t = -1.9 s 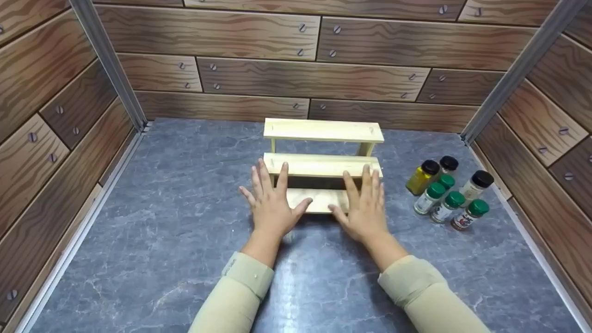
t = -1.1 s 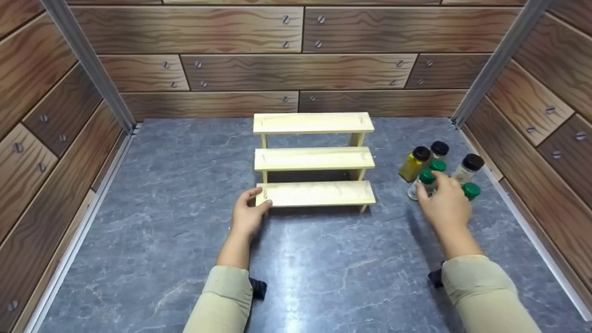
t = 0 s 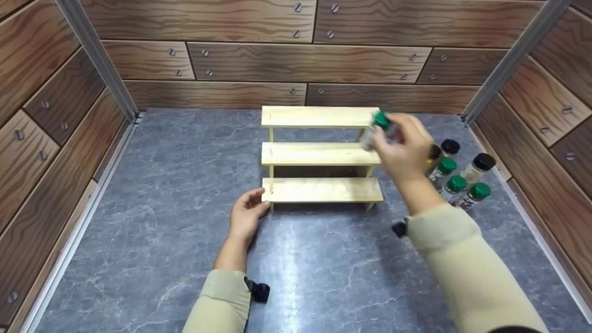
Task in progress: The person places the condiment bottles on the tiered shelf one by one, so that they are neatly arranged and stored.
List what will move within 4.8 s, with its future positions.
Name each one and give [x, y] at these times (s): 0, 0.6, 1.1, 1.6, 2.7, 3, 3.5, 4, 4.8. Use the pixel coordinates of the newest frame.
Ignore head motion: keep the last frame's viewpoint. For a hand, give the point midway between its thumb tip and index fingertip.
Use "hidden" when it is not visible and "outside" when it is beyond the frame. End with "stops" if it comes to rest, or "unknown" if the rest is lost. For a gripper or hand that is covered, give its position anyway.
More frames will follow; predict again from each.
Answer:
green-capped bottle of pale seasoning: [375, 130] [313, 101] [290, 97] stops
green-capped bottle of gray-brown seasoning: [450, 191] [450, 191] [450, 191] [450, 191] [449, 192] [447, 193] [419, 140] [351, 95] [317, 100]
right hand: [387, 128] [323, 95] [299, 88] [297, 93] [460, 183] [456, 185] [431, 138] [363, 92] [325, 93]

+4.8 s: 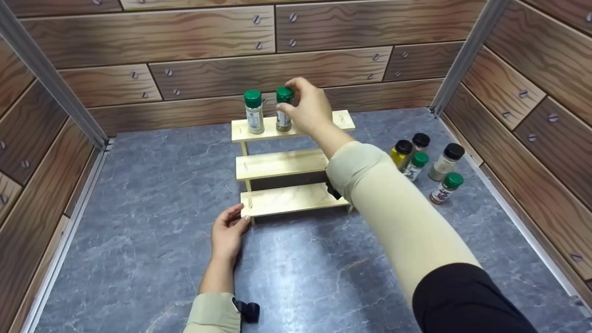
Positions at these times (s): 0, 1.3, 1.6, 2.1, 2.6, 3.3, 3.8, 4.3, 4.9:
green-capped bottle of red spice: [446, 188] [444, 190] [441, 189] [442, 188] [428, 171] [322, 109] [308, 106] stops
right hand: [291, 102] [453, 177] [451, 177] [454, 182] [438, 168] [333, 103] [317, 102] [372, 108] [423, 164]

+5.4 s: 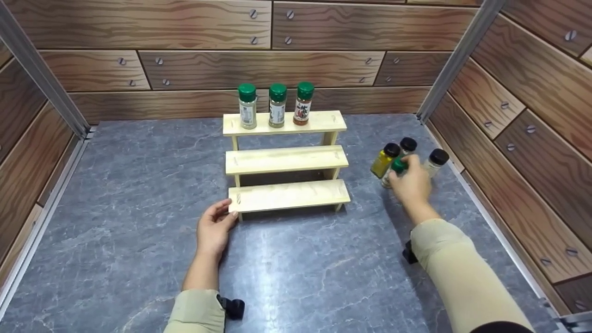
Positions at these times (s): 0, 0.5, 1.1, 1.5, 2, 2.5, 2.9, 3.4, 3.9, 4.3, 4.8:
green-capped bottle of beige spice: [394, 172] [384, 174] [345, 112] [326, 103] stops
tall black-capped bottle of white seasoning: [435, 162] [435, 162] [435, 162] [435, 162] [435, 162] [428, 167] [427, 167] [419, 171] [354, 144] [279, 144] [247, 143]
right hand: [403, 170] [393, 168] [356, 111] [337, 99] [356, 105] [441, 156] [437, 161] [426, 167] [361, 143] [285, 142] [254, 141]

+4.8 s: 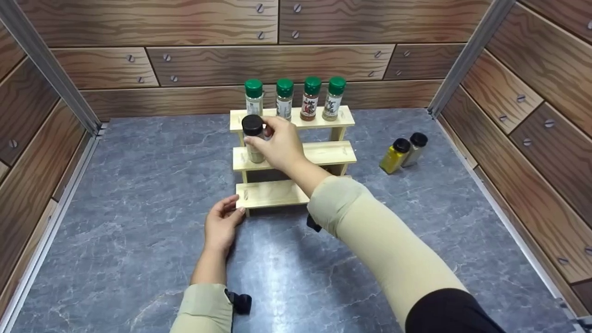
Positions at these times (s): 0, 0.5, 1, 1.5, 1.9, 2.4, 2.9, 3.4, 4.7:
black-capped yellow bottle: [394, 155] [394, 155] [394, 155] [394, 155] [395, 157] [389, 160] [394, 142] [329, 140] [297, 140]
right hand: [260, 137] [264, 138] [273, 144] [389, 117] [409, 146] [402, 157] [399, 140] [337, 135] [314, 142]

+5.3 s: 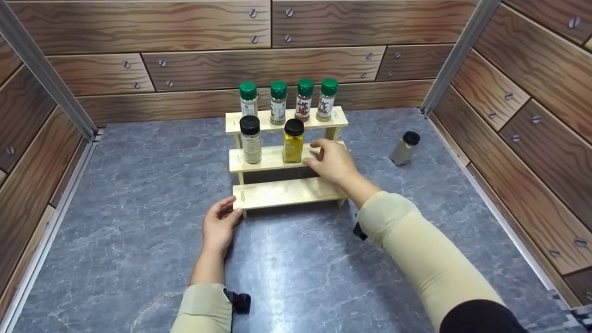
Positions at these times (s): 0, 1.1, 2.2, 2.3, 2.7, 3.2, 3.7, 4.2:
black-capped square bottle of gray spice: [404, 148] [404, 148] [399, 150] [398, 153] [392, 162] [393, 171] [375, 148] [325, 143]
right hand: [316, 157] [321, 146] [413, 143] [411, 146] [404, 158] [403, 169] [388, 150] [345, 140]

